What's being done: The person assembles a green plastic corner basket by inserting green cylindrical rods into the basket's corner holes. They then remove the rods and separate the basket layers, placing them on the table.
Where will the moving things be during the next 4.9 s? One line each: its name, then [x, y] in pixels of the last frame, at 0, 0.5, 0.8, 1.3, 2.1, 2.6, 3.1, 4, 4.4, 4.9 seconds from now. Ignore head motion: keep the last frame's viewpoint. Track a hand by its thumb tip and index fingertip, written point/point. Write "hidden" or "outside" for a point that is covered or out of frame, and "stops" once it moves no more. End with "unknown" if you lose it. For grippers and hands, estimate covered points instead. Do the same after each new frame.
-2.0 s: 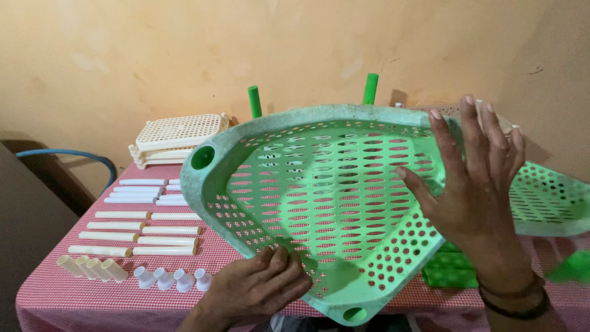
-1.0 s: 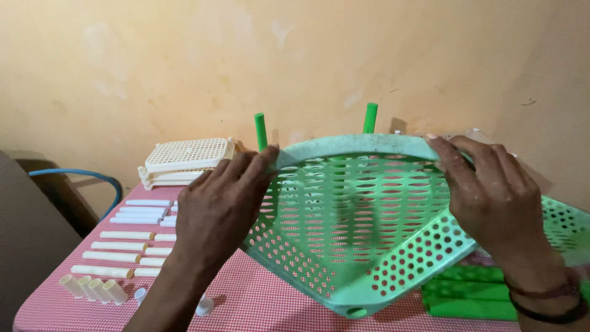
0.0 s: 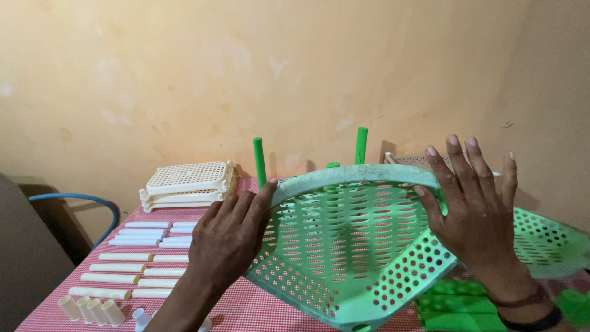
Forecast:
green perforated corner basket tray: [355, 240] [341, 243] [347, 227] [347, 214] [360, 258] [357, 238] [359, 242] [351, 244] [367, 241] [372, 246]
left hand: [267, 212]/[270, 176] [261, 204]/[243, 173] [270, 233]/[215, 189] [265, 237]/[250, 202] [296, 222]/[302, 186] [266, 239]/[275, 192] [250, 266]/[282, 205] [251, 254]/[273, 191] [272, 257]/[273, 223] [268, 266]/[263, 245]
right hand: [416, 191]/[429, 152] [427, 205]/[431, 177] [450, 213]/[462, 192] [431, 242]/[465, 196] [420, 207]/[374, 178] [449, 204]/[441, 171] [431, 224]/[450, 187] [445, 250]/[459, 207] [470, 242]/[473, 211] [480, 237]/[477, 216]

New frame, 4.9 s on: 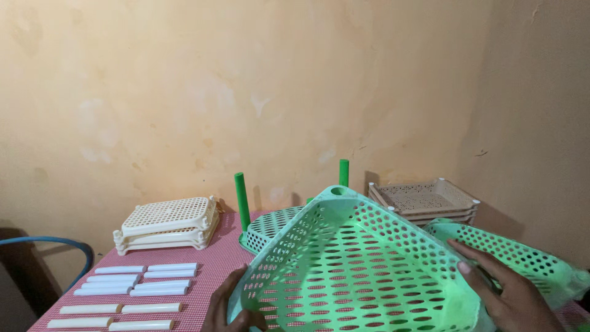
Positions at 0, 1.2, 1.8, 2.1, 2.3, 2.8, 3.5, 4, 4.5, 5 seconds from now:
green perforated corner basket tray: [355, 281] [332, 291] [312, 304] [315, 308] [332, 299] [438, 256] [494, 245] [478, 249] [477, 252] [475, 256]
left hand: [251, 308]/[246, 285] [214, 320]/[207, 319] outside/[206, 331] outside outside/[241, 329] [388, 317]/[359, 265] [454, 276]/[429, 245] [446, 275]/[424, 249] [443, 278]/[423, 253] [443, 281]/[416, 251]
right hand: [458, 267]/[454, 245] outside/[346, 326] outside/[397, 250] outside/[393, 256] outside/[414, 253] [540, 274]/[515, 223] [587, 237]/[556, 230] [555, 244]/[535, 235] [554, 239]/[535, 236] [553, 241]/[540, 240]

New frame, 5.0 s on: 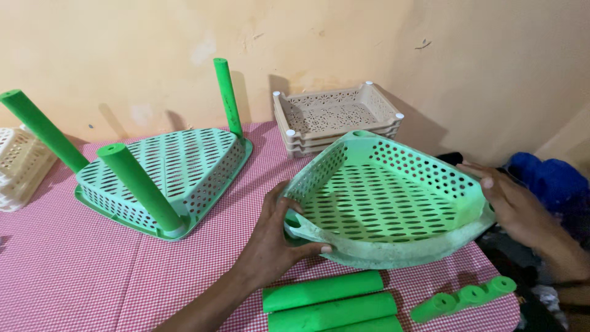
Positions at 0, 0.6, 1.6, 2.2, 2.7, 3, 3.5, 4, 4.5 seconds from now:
green perforated corner basket tray: [383, 200] [381, 201] [375, 212] stops
green corner basket with three rods attached: [168, 177] [168, 177] [168, 177] [168, 177] [169, 181] [176, 175] [163, 221] [168, 224] [176, 229]
left hand: [329, 251]/[301, 205] [324, 247]/[289, 192] [282, 253]/[236, 162] outside [107, 233]/[92, 190] [140, 236]/[137, 215] outside outside outside
right hand: [483, 175]/[465, 169] [477, 185]/[463, 173] [418, 208]/[436, 147] [17, 316]/[14, 200] [110, 226]/[137, 163] [119, 228]/[133, 169] outside/[111, 256] outside/[126, 318] outside/[135, 307]

